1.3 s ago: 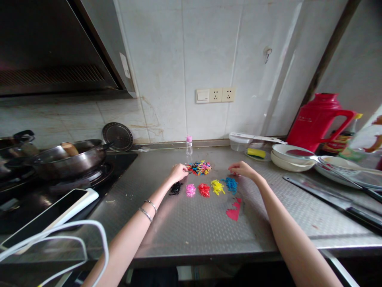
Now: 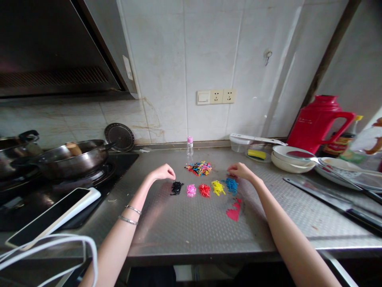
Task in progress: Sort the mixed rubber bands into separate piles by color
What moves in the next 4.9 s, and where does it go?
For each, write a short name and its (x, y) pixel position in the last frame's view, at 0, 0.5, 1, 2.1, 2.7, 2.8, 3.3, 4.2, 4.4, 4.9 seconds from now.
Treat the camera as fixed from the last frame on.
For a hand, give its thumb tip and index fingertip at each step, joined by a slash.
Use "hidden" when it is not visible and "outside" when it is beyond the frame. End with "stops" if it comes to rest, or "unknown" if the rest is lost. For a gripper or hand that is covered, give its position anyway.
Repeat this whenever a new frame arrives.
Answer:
black rubber band: hidden hidden (208, 169) (176, 179) hidden hidden hidden hidden hidden hidden
black rubber band: hidden hidden hidden hidden hidden hidden hidden (205, 169) (205, 169) (187, 165)
left hand: (174, 179)/(175, 180) (174, 170)/(175, 171) (175, 169)/(176, 170) (176, 171)/(177, 172) (176, 172)/(178, 172) (178, 172)/(180, 172) (195, 168)/(196, 169) (205, 172)/(206, 172) (206, 170)/(207, 171) (188, 165)/(188, 165)
right hand: (231, 172)/(228, 172) (215, 168)/(211, 166) (208, 172)/(203, 170) (183, 180)/(175, 180) (211, 167)/(206, 165) (222, 164)/(219, 162) (230, 166)/(226, 164) stops

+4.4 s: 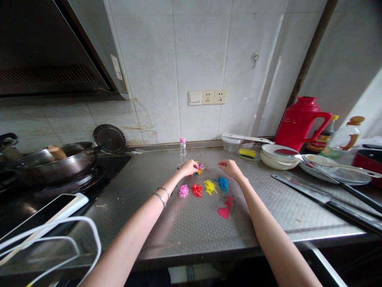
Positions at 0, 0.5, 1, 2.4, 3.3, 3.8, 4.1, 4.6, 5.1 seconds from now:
black rubber band: (198, 169) (180, 166) (171, 184) hidden hidden hidden hidden hidden hidden
yellow rubber band: hidden hidden hidden (201, 172) (209, 180) hidden hidden hidden hidden
left hand: (199, 170)/(200, 171) (181, 165)/(181, 166) (171, 184)/(171, 184) (172, 176)/(172, 178) (173, 177)/(173, 179) (174, 176)/(175, 178) (181, 172)/(181, 172) (183, 171)/(183, 172) (181, 169)/(182, 171)
right hand: (222, 166)/(218, 165) (221, 167)/(218, 165) (221, 168)/(217, 167) (202, 173)/(201, 174) (211, 179)/(210, 180) (214, 175)/(212, 177) stops

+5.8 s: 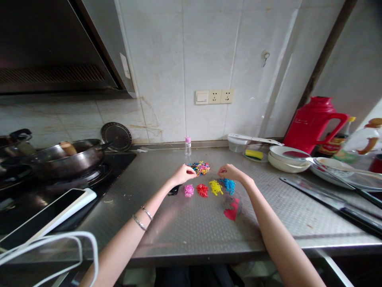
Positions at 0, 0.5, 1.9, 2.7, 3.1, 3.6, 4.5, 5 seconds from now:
red rubber band: (196, 175) (202, 185) hidden hidden hidden hidden hidden hidden
red rubber band: hidden hidden (206, 171) (209, 170) (211, 170) (204, 179) hidden hidden
left hand: (196, 176)/(197, 177) (201, 185)/(203, 185) (186, 168)/(187, 170) (186, 169)/(187, 171) (186, 169)/(187, 171) (185, 170)/(187, 171) (197, 172)/(198, 173) (205, 176)/(206, 177)
right hand: (221, 175)/(219, 177) (222, 174)/(220, 175) (208, 173)/(204, 175) (210, 172)/(207, 172) (210, 173)/(207, 173) (206, 180)/(203, 181) (214, 169)/(211, 169) (215, 170)/(212, 170)

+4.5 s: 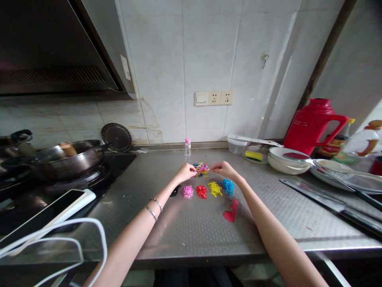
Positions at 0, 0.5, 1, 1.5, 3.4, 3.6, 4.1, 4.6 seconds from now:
yellow rubber band: hidden (205, 173) (212, 181) hidden hidden hidden hidden hidden
left hand: (197, 173)/(197, 174) (204, 177)/(205, 178) (211, 181)/(213, 182) (197, 173)/(199, 172) (183, 171)/(185, 171) (190, 171)/(191, 172) (206, 175)/(205, 176) (205, 172)/(205, 175)
right hand: (214, 171)/(211, 170) (214, 171)/(212, 171) (215, 171)/(212, 170) (213, 172)/(210, 171) (217, 178)/(213, 177) (221, 171)/(218, 171) (224, 170)/(221, 170) (224, 170)/(221, 170)

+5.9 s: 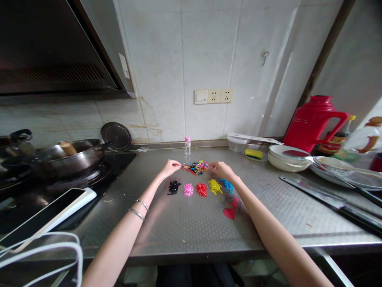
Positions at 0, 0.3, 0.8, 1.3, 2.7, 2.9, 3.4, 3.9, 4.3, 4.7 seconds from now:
red rubber band: hidden hidden hidden hidden (184, 168) (186, 168) (186, 168) (185, 167) (182, 166) (200, 181)
left hand: (181, 167)/(183, 166) (178, 166)/(179, 165) (178, 167)/(180, 167) (178, 168)/(179, 168) (182, 170)/(181, 171) (187, 169)/(184, 170) (188, 167)/(184, 170) (184, 168)/(184, 170) (182, 166)/(182, 168) (198, 181)/(200, 184)
right hand: (212, 169)/(209, 167) (210, 169)/(208, 167) (209, 169)/(210, 170) (212, 168)/(211, 168) (201, 173)/(200, 173) (205, 170)/(205, 172) (207, 170)/(205, 171) (208, 171)/(206, 172) (208, 170)/(207, 172) (212, 169)/(210, 170)

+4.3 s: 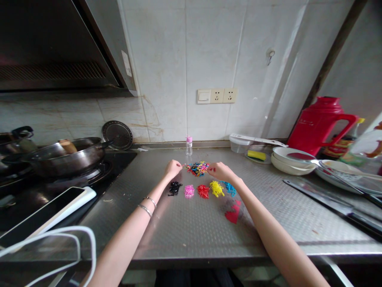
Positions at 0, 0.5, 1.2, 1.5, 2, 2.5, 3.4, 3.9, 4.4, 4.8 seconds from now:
red rubber band: (183, 167) (201, 182) hidden hidden hidden hidden hidden hidden hidden hidden
pink rubber band: hidden hidden (209, 170) (207, 169) (208, 167) (208, 166) (194, 177) hidden hidden hidden
left hand: (182, 167)/(183, 168) (200, 183)/(201, 185) (196, 177)/(197, 177) (187, 168)/(187, 169) (186, 168)/(186, 170) (185, 168)/(185, 170) (185, 170)/(185, 172) (189, 172)/(188, 171) (187, 170)/(188, 171) (193, 173)/(193, 174)
right hand: (209, 171)/(208, 173) (214, 170)/(212, 171) (211, 172)/(209, 171) (210, 171)/(208, 171) (210, 171)/(210, 172) (210, 168)/(208, 169) (197, 178)/(195, 180) (216, 164)/(214, 164) stops

